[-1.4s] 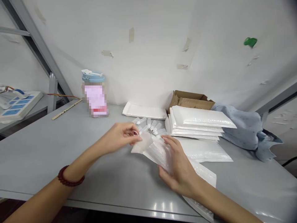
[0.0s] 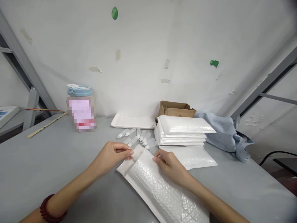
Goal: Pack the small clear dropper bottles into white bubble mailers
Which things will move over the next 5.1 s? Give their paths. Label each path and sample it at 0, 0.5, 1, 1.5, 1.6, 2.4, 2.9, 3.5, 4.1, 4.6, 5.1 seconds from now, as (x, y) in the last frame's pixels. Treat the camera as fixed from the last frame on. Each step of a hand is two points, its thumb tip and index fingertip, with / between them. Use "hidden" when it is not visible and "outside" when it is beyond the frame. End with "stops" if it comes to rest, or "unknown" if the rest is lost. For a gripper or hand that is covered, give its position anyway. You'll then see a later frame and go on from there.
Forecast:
white bubble mailer: (162, 192) (159, 197) (158, 199) (158, 203) (157, 202) (159, 188) (153, 201) (161, 204) (163, 211) (187, 204) (190, 191)
left hand: (135, 152)/(134, 155) (135, 157)/(137, 160) (138, 153)/(140, 167) (135, 148)/(149, 178) (136, 149)/(147, 168) (133, 143)/(133, 140) (142, 166)/(138, 168) (139, 171)/(147, 153) (140, 182)/(150, 166) (141, 157)/(139, 163) (141, 160)/(142, 159)
right hand: (155, 158)/(156, 164) (152, 159)/(153, 165) (151, 162)/(151, 168) (150, 167)/(150, 173) (150, 166)/(150, 171) (157, 153)/(158, 160) (148, 163)/(146, 159) (157, 160)/(156, 157) (155, 161)/(156, 161) (146, 167)/(139, 171) unknown

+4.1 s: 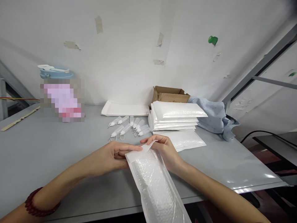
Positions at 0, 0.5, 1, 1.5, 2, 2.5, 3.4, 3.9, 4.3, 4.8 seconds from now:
white bubble mailer: (155, 188) (177, 180) (181, 169) (185, 144) (180, 138) stops
white bubble mailer: (126, 109) (126, 109) (126, 109) (126, 109) (126, 109) (126, 109) (129, 109) (129, 108) (128, 104) (167, 145)
left hand: (133, 166)/(143, 150) (133, 143)/(132, 149) (134, 146)/(134, 145) (153, 142)/(150, 140) (138, 122)/(138, 124) (120, 114)/(120, 114) (121, 113)/(119, 114) (119, 113)/(118, 117) (108, 106)/(109, 110) (131, 161)/(135, 167)
right hand: (148, 146)/(149, 146) (139, 152)/(132, 156) unknown

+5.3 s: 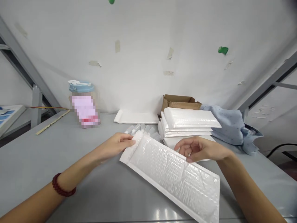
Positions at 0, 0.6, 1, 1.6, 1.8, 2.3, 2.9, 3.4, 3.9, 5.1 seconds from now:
white bubble mailer: (171, 173) (166, 184) (164, 178) (167, 179) (168, 178) (169, 180) (169, 187) (170, 184) (170, 190) (168, 193)
small clear dropper bottle: (130, 137) (130, 137) (130, 137) (129, 139) (127, 144) hidden hidden hidden hidden hidden
left hand: (137, 140)/(137, 141) (144, 163)/(141, 159) (147, 168)/(147, 170) (124, 145)/(121, 147) (119, 150)/(119, 151) (133, 142)/(135, 141) (121, 135)/(119, 138) (142, 166)/(146, 174) (137, 143)/(133, 145) (143, 168)/(149, 173)
right hand: (188, 161)/(175, 151) (146, 214)/(154, 154) (146, 192)/(149, 150) (149, 174)/(149, 152) (150, 178)/(149, 151) (151, 180)/(149, 151) (151, 181)/(150, 152) (151, 180)/(149, 152) (151, 181)/(147, 157) (148, 180)/(148, 155)

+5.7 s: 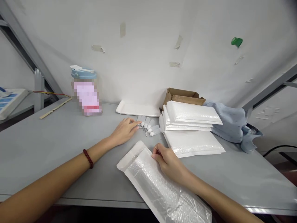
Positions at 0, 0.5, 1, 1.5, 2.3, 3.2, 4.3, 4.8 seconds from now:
white bubble mailer: (162, 189) (160, 182) (164, 182) (161, 181) (161, 185) (163, 188) (159, 174) (163, 181)
small clear dropper bottle: (139, 120) (130, 121) (135, 145) (136, 147) (143, 147) hidden hidden hidden
left hand: (138, 127)/(141, 122) (129, 124)/(128, 125) (132, 144)/(130, 146) (134, 151)/(138, 146) (141, 152)/(145, 150) (142, 167)/(137, 174) (147, 147)/(149, 147) (143, 155)/(150, 149)
right hand: (155, 154)/(156, 158) (155, 151)/(157, 156) (156, 148)/(159, 154) (156, 149)/(158, 154) (154, 153)/(156, 157) (152, 157)/(155, 162) (161, 144)/(156, 137) (164, 149)/(161, 147)

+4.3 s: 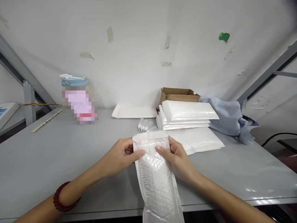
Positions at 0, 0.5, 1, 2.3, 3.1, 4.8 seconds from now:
white bubble mailer: (158, 180) (163, 187) (170, 192) (196, 137) stops
white bubble mailer: (134, 111) (134, 111) (134, 111) (134, 111) (137, 111) (127, 155)
left hand: (145, 151)/(147, 151) (141, 160)/(149, 152) (147, 159)/(146, 164) (165, 130)/(170, 138) (130, 117)/(129, 117) (101, 128)/(102, 132)
right hand: (158, 146)/(154, 140) (163, 151)/(159, 150) (154, 158)/(152, 159) (147, 172)/(145, 171) (145, 171)/(145, 170) (150, 159)/(149, 151)

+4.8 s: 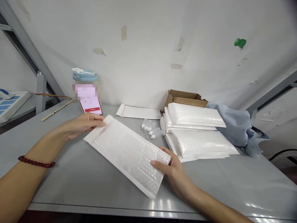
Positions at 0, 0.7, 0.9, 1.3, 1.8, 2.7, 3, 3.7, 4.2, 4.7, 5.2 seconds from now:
white bubble mailer: (129, 154) (161, 181) (160, 183) (160, 189) (157, 191) (156, 193) (156, 189) (164, 183) (164, 174) (159, 171) (162, 175)
left hand: (106, 124)/(107, 128) (143, 151)/(141, 153) (144, 157)/(147, 156) (139, 163)/(146, 163) (138, 172)/(142, 160) (139, 170)/(142, 162) (140, 164)/(136, 163) (137, 169)/(134, 164) (137, 160)/(135, 162) (133, 132)/(132, 137) (144, 146)/(137, 155)
right hand: (153, 160)/(152, 152) (139, 209)/(150, 144) (136, 204)/(147, 148) (135, 201)/(145, 150) (134, 207)/(138, 154) (142, 203)/(139, 152) (142, 215)/(139, 154) (150, 193)/(141, 153) (157, 185)/(147, 150) (158, 180)/(150, 148) (156, 185)/(148, 152)

